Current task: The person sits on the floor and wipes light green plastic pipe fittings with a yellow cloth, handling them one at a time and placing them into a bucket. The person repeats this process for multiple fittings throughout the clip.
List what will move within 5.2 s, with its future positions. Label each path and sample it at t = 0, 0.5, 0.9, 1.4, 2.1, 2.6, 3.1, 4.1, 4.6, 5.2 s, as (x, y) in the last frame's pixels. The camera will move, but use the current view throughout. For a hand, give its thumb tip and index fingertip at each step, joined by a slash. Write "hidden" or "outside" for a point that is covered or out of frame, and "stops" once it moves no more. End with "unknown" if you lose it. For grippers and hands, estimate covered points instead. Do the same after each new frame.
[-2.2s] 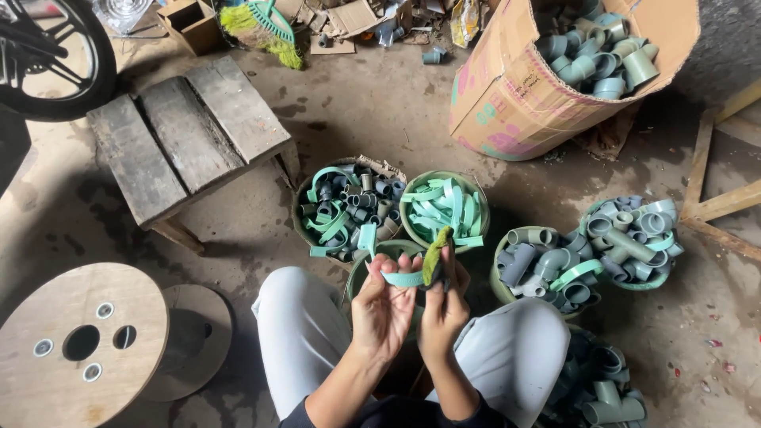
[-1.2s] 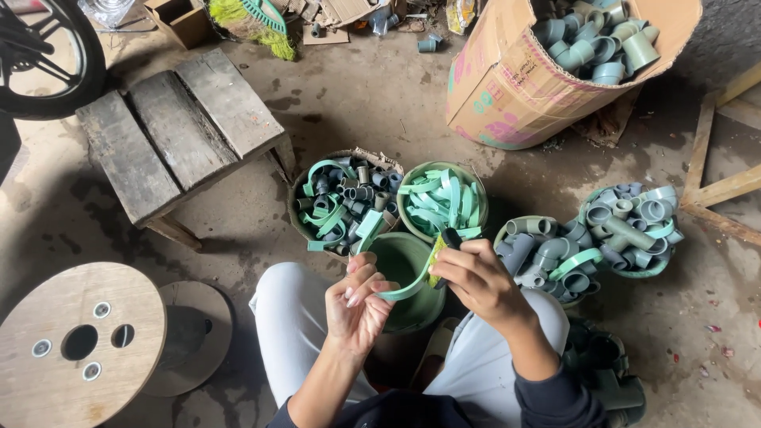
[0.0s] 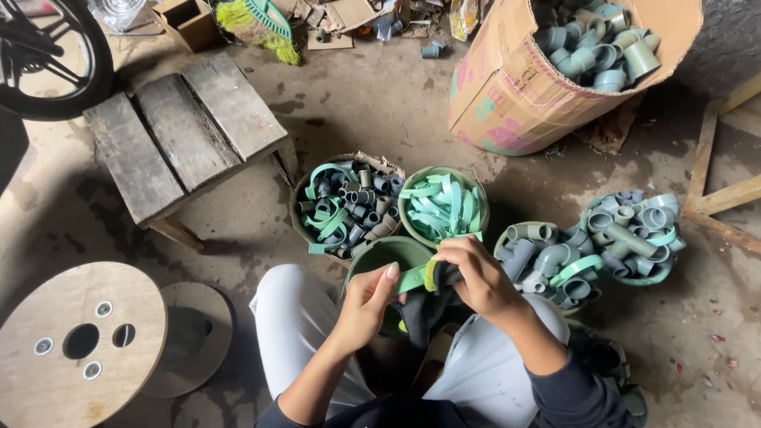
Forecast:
yellow and dark grey cloth: (430, 295) (461, 250) (441, 260) (434, 258) (425, 253) (447, 267) (454, 276) (523, 287) (444, 273) (438, 275)
light green curved plastic pipe clamp: (411, 279) (415, 259) (417, 267) (425, 261) (415, 266) (415, 284) (421, 292) (398, 274) (398, 268) (413, 289)
left hand: (394, 265)/(404, 301) (388, 265)/(407, 292) (393, 273)/(403, 302) (406, 281)/(416, 301) (405, 282)/(404, 289) (398, 292)/(407, 292) (403, 293)/(413, 295) (373, 302)/(388, 302) (395, 314)/(399, 310) (430, 337)/(423, 333)
right hand: (449, 259)/(435, 257) (479, 246)/(472, 228) (452, 242)/(448, 235) (437, 246)/(439, 229) (421, 272)/(417, 256) (440, 285)/(444, 264) (440, 288)/(452, 282) (617, 282)/(625, 280) (464, 258)/(471, 249) (447, 258)/(445, 233)

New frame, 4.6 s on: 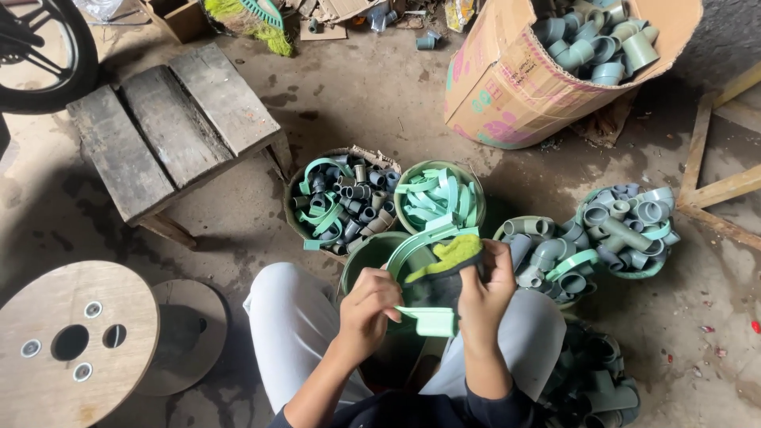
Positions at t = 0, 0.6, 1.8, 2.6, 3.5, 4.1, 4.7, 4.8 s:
yellow and dark grey cloth: (445, 269) (439, 271) (445, 274) (411, 277) (391, 306) (432, 271) (439, 251) (446, 236)
light green curved plastic pipe clamp: (398, 264) (414, 285) (410, 274) (392, 297) (409, 279) (416, 264) (437, 187) (449, 170)
left hand: (397, 312)/(400, 307) (432, 335)/(425, 330) (403, 324)/(412, 319) (386, 287)/(372, 275) (379, 287)/(376, 248) (413, 275)/(405, 266) (417, 202)/(422, 174) (419, 198)/(424, 172)
right hand: (465, 254)/(473, 244) (448, 253)/(446, 228) (468, 255)/(461, 233) (403, 273)/(406, 265) (371, 315)/(382, 290) (423, 261)/(438, 247) (455, 241)/(456, 228) (446, 226)/(450, 217)

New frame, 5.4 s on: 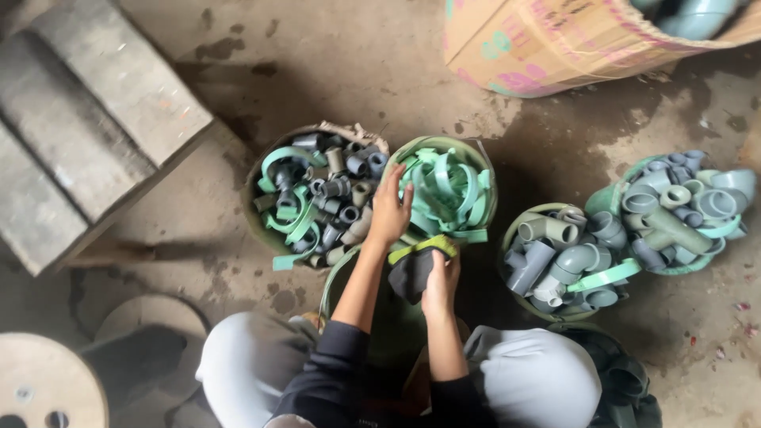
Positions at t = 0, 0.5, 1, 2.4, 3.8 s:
yellow and dark grey cloth: (417, 264) (393, 280) (404, 313) outside outside
light green curved plastic pipe clamp: (300, 226) (302, 216) (341, 218) outside outside
left hand: (411, 183)/(406, 163) (313, 233)/(301, 226) (345, 248)/(342, 246) outside outside
right hand: (436, 247)/(445, 237) (416, 265)/(400, 261) (411, 272)/(410, 266) outside outside

